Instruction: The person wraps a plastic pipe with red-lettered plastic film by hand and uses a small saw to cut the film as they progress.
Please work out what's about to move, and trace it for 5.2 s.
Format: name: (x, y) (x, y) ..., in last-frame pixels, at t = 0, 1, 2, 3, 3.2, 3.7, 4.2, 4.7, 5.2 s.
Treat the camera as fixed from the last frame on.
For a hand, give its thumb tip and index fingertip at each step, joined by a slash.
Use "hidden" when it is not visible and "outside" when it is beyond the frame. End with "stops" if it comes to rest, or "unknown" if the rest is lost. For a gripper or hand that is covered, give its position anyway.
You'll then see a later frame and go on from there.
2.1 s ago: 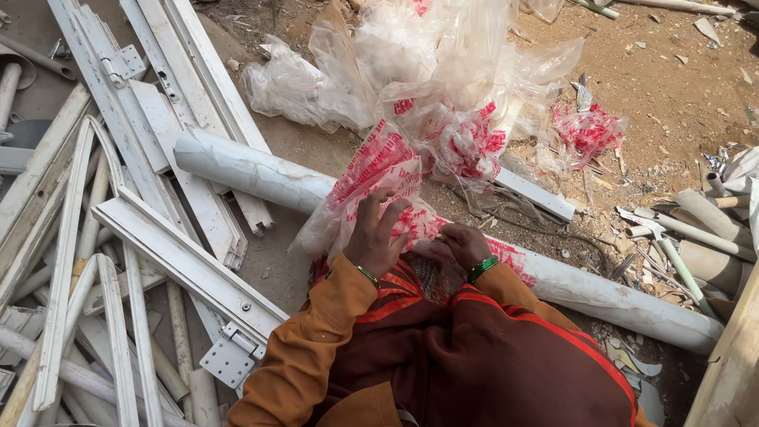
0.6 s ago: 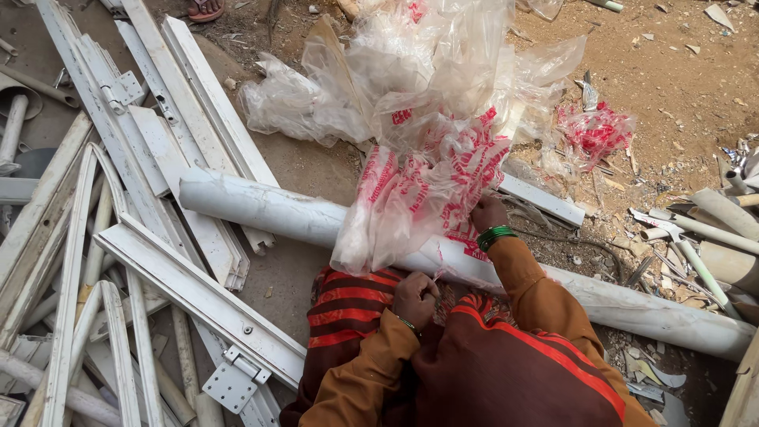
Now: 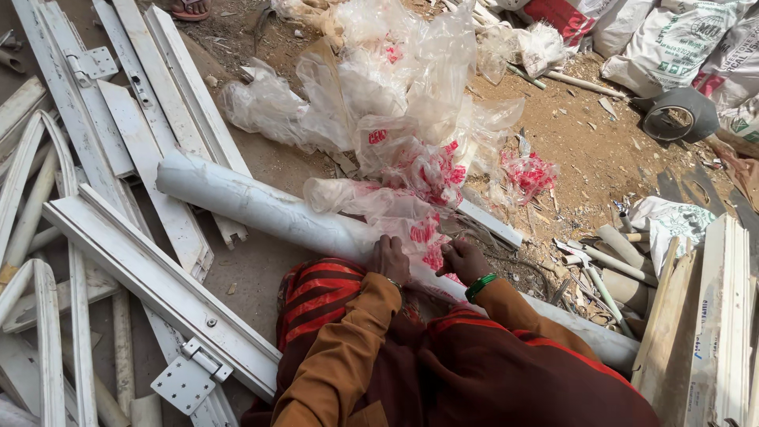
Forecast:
long white plastic pipe: (385, 251) (383, 231) (431, 255) (448, 271) (431, 265) (407, 245) (414, 231) (408, 237) (427, 247)
clear plastic film with red lettering: (389, 213) (376, 189) (378, 191) (399, 210) (390, 210) (378, 195) (387, 181) (373, 189) (384, 190)
left hand: (405, 256)/(398, 246) (408, 230)/(400, 227) (410, 269)/(404, 266) (416, 268)/(408, 266) (417, 258)/(409, 257) (425, 246)/(419, 251) (424, 263)/(418, 271) (422, 248)/(400, 242) (399, 243)/(392, 243)
right hand: (443, 247)/(448, 256) (419, 233)/(420, 222) (428, 209)/(430, 219) (450, 253)/(455, 247) (424, 264)/(424, 240) (434, 235)/(435, 235) (434, 193)/(434, 195) (437, 216)/(432, 227) (413, 245)/(419, 225)

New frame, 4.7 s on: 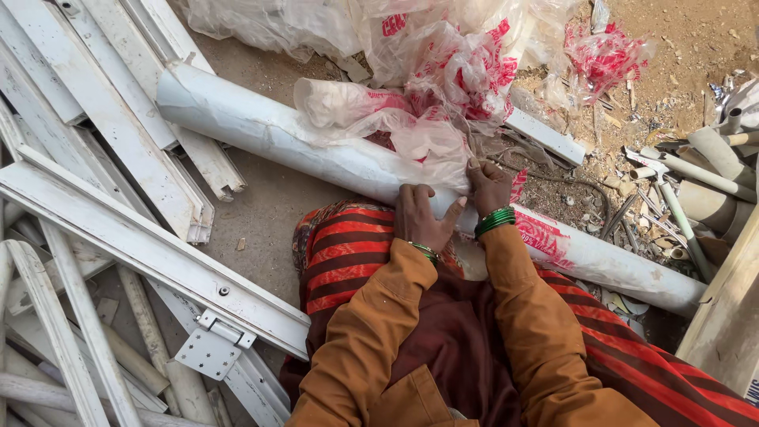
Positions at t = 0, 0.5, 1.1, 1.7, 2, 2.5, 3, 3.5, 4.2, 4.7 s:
long white plastic pipe: (439, 192) (461, 202) (457, 199) (457, 199) (452, 213) (447, 211) (440, 217) (465, 240) (474, 233) (476, 226)
clear plastic film with red lettering: (397, 128) (410, 130) (411, 121) (422, 126) (414, 136) (407, 130) (408, 145) (411, 145) (422, 155) (413, 149)
small red saw blade: hidden hidden hidden hidden hidden hidden hidden (587, 346) (587, 346) (538, 344)
left hand: (455, 205)/(429, 199) (427, 195)/(418, 195) (424, 212)/(421, 211) (449, 227)/(432, 219) (472, 213)/(455, 186) (454, 242)/(450, 191) (466, 237)/(454, 192) (476, 233)/(488, 192) (503, 235)/(498, 234) (516, 242)/(506, 235)
right hand: (473, 159)/(466, 172) (445, 203)/(454, 179) (456, 153)/(457, 149) (472, 151)/(472, 163) (477, 168)/(469, 169) (469, 134)/(472, 152) (611, 226)/(618, 218) (505, 236)/(504, 244) (640, 297)/(629, 298) (543, 361)/(555, 353)

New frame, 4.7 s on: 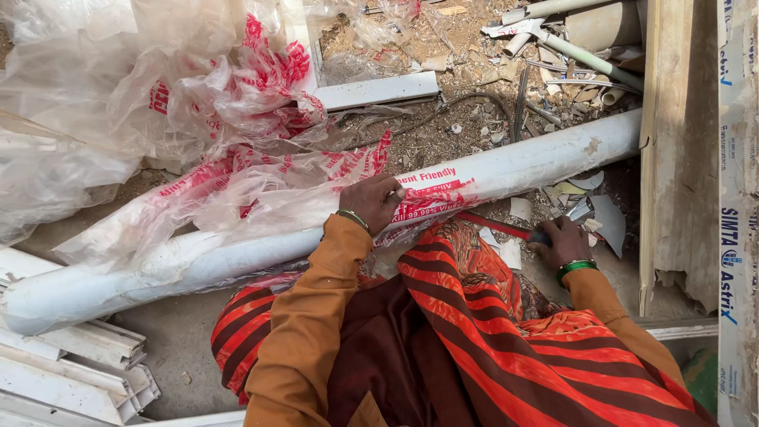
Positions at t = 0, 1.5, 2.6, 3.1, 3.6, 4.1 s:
long white plastic pipe: (356, 213) (340, 201) (341, 197) (337, 205) (336, 198) (340, 196)
clear plastic film with red lettering: (243, 196) (222, 183) (226, 177) (220, 181) (222, 175) (227, 175)
small red saw blade: (522, 234) (423, 170) (424, 203) (420, 212) (415, 207) (416, 205)
left hand: (406, 194)/(396, 191) (397, 163)/(394, 157) (389, 168)/(391, 158) (390, 160)/(386, 152) stops
right hand: (534, 247)/(541, 230) (424, 190)/(433, 152) (431, 230)/(428, 186) (421, 240)/(428, 194) stops

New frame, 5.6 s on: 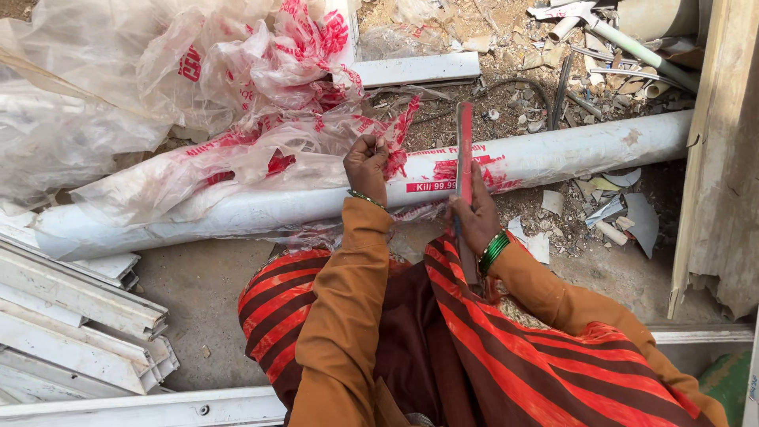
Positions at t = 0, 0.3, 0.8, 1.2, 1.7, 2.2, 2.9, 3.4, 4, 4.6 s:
long white plastic pipe: (379, 181) (386, 185) (413, 176) (427, 191) (424, 174) (408, 179) (409, 185) (425, 188) (435, 184) (430, 179)
clear plastic film with red lettering: (261, 160) (257, 163) (276, 163) (299, 185) (296, 162) (289, 165) (271, 169) (279, 166) (246, 169) (247, 168)
small red saw blade: (464, 190) (478, 181) (498, 165) (535, 164) (446, 184) (438, 180) (416, 211) (398, 233) (404, 203) (387, 202)
left hand: (384, 141)/(382, 142) (411, 177)/(389, 150) (412, 176)/(397, 173) (447, 184)/(435, 188) (420, 157)/(425, 147) (415, 154)/(417, 145) (364, 134)/(370, 138) (380, 149)/(382, 155) (353, 197)/(352, 164) (364, 190)/(350, 184)
right hand: (453, 200)/(473, 159) (468, 175)/(486, 145) (492, 173)/(507, 144) (524, 169)/(545, 140) (445, 195)/(455, 158) (438, 186)/(442, 155) (424, 231)/(421, 192) (373, 210)/(376, 191) (400, 208)/(402, 163) (383, 207)/(382, 162)

